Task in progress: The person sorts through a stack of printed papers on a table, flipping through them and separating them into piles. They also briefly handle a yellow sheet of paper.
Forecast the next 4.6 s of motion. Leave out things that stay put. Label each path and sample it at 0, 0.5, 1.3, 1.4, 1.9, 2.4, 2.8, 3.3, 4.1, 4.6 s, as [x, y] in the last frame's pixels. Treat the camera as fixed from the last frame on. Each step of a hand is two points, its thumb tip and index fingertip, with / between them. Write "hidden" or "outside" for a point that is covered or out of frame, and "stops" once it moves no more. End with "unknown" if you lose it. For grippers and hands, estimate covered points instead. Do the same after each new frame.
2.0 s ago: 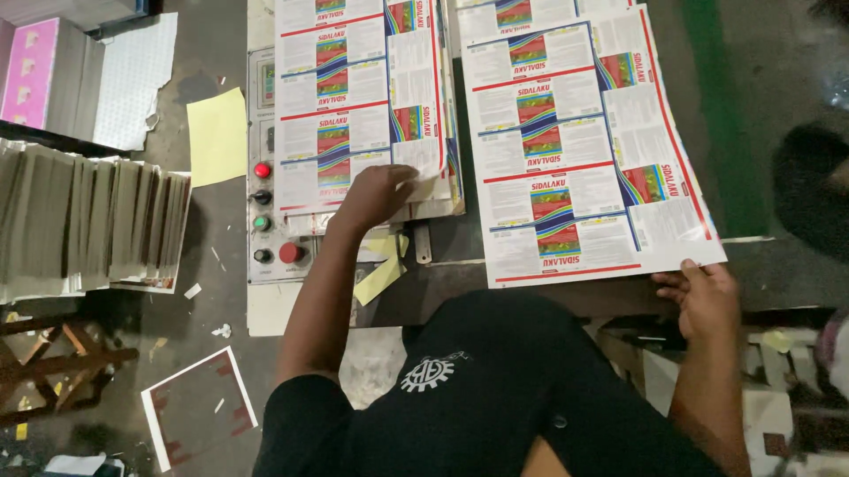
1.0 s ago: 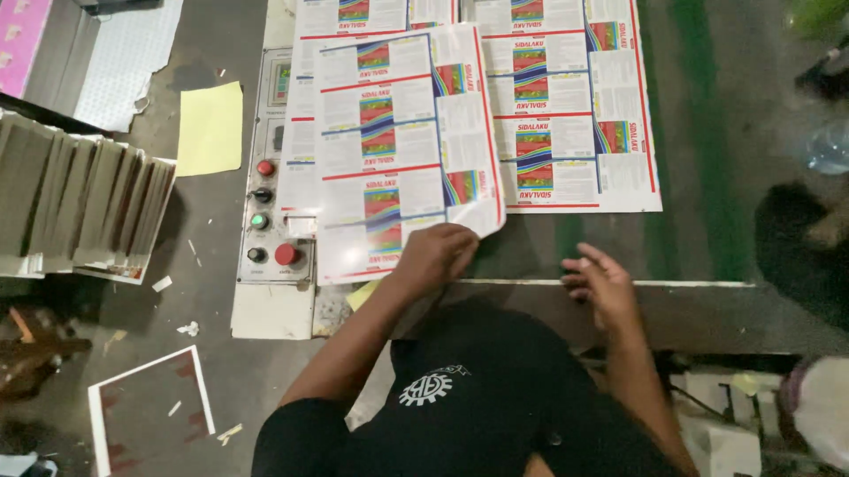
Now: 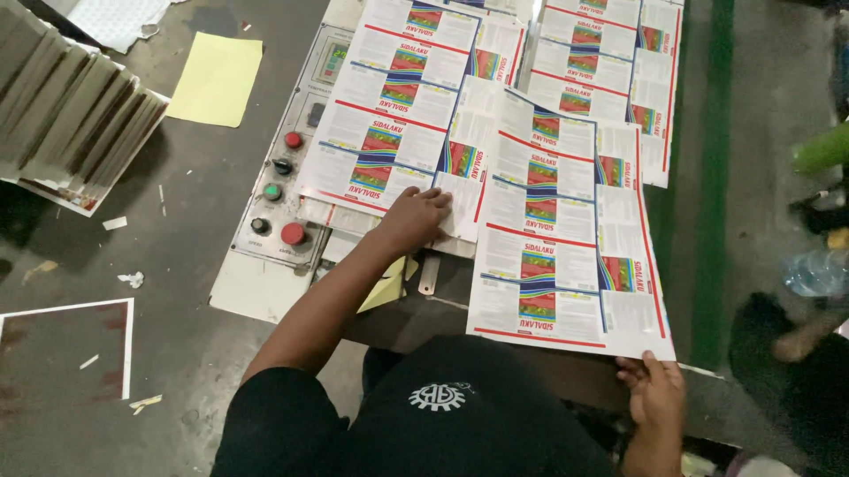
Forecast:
printed label sheet: [568, 223] [583, 246] [611, 152] [611, 152] [611, 152] [611, 152] [611, 152] [611, 152] hidden hidden
printed label sheet: [411, 117] [421, 109] [454, 135] [464, 144] [543, 188] [656, 192] [688, 203] [684, 198] [651, 144] [648, 81]
printed label sheet: hidden hidden hidden [455, 70] [455, 70] [455, 70] [455, 70] [465, 108] [518, 92] [511, 105]
left hand: [443, 241]/[444, 213] [446, 197]/[450, 191] [456, 235]/[457, 229] [472, 251]/[474, 243] [542, 298]/[549, 284] [499, 220]/[507, 189] [469, 235]/[472, 205] [453, 215]/[450, 209] [507, 195]/[506, 189] [500, 192]/[502, 184]
right hand: [648, 354]/[646, 344] [656, 379]/[655, 369] [645, 294]/[650, 289] [624, 303]/[627, 293] [567, 303]/[555, 298] [673, 331]/[659, 327] [704, 341]/[687, 336] [704, 328]/[686, 324] [673, 244]/[665, 238] [664, 200]/[665, 194]

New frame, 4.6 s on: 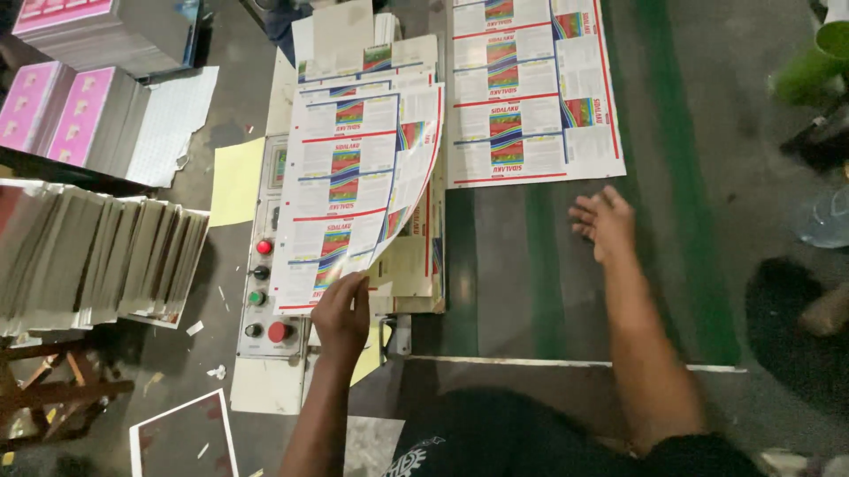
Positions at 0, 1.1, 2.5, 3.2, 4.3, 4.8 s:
printed label sheet: [361, 192] [530, 215] [510, 94] [510, 94] hidden hidden
printed label sheet: hidden [355, 182] [382, 215] [528, 227] [457, 151] [457, 151]
printed label sheet: hidden hidden [236, 223] [236, 223] [254, 290] [390, 299]
left hand: [367, 283]/[364, 276] [406, 295]/[396, 266] [479, 318]/[475, 301] [394, 293]/[391, 272] [455, 323]/[456, 312] [408, 297]/[401, 273]
right hand: [592, 201]/[598, 190] [642, 318]/[637, 307] [496, 300]/[487, 288] [660, 326]/[663, 311] [495, 322]/[490, 303] [594, 336]/[587, 329]

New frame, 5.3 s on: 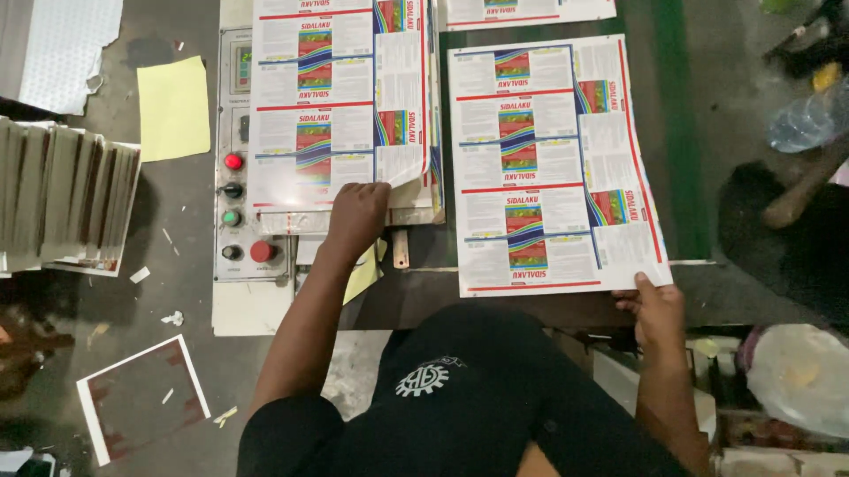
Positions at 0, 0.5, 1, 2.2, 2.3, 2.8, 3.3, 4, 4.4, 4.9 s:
printed label sheet: [549, 170] [538, 108] [536, 46] [536, 46] [536, 46] hidden hidden hidden hidden hidden
printed label sheet: [340, 90] [349, 100] [380, 122] [555, 177] [550, 172] [547, 91] [547, 91] [547, 91] [547, 91] hidden
printed label sheet: hidden hidden [269, 113] [341, 100] [337, 101] [358, 115] [414, 174] [554, 177] [549, 172] [536, 124]
printed label sheet: hidden hidden hidden hidden hidden hidden [288, 81] [288, 81] [344, 101] [357, 118]
left hand: [382, 203]/[386, 195] [378, 194]/[379, 192] [437, 228]/[437, 220] [378, 200]/[379, 198] [374, 195]/[375, 194] [403, 212]/[401, 208] [500, 275]/[494, 265] [396, 213]/[393, 198] [381, 187]/[380, 185] [406, 213]/[403, 210]
right hand: [639, 274]/[631, 269] [611, 192]/[605, 189] [538, 237]/[533, 224] [644, 281]/[639, 272] [636, 278]/[632, 268] [614, 217]/[613, 208] [521, 256]/[512, 250] [646, 276]/[643, 270] [634, 286]/[631, 280] [613, 230]/[610, 226]

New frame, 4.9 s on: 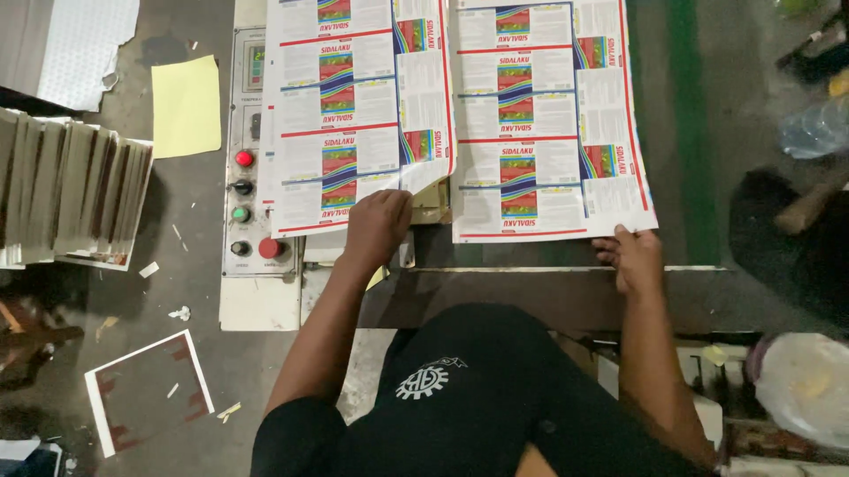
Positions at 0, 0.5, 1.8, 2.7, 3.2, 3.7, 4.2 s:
printed label sheet: [544, 117] [548, 82] [548, 82] hidden hidden hidden hidden
printed label sheet: [362, 106] [400, 145] [560, 170] [549, 79] stops
printed label sheet: hidden [285, 98] [351, 87] [392, 140] [448, 162] [537, 170] [553, 167]
printed label sheet: hidden hidden hidden [296, 97] [296, 97] [296, 97] [344, 89]
left hand: [410, 204]/[407, 201] [482, 252]/[481, 242] [387, 178]/[386, 177] [471, 247]/[468, 241] [452, 221]/[453, 215] [410, 205]/[402, 186] [392, 170]/[390, 170]
right hand: [619, 226]/[616, 221] [534, 251]/[527, 237] [642, 287]/[638, 280] [550, 254]/[545, 239] [572, 253]/[563, 250] [638, 279]/[633, 270] [642, 288]/[638, 280]

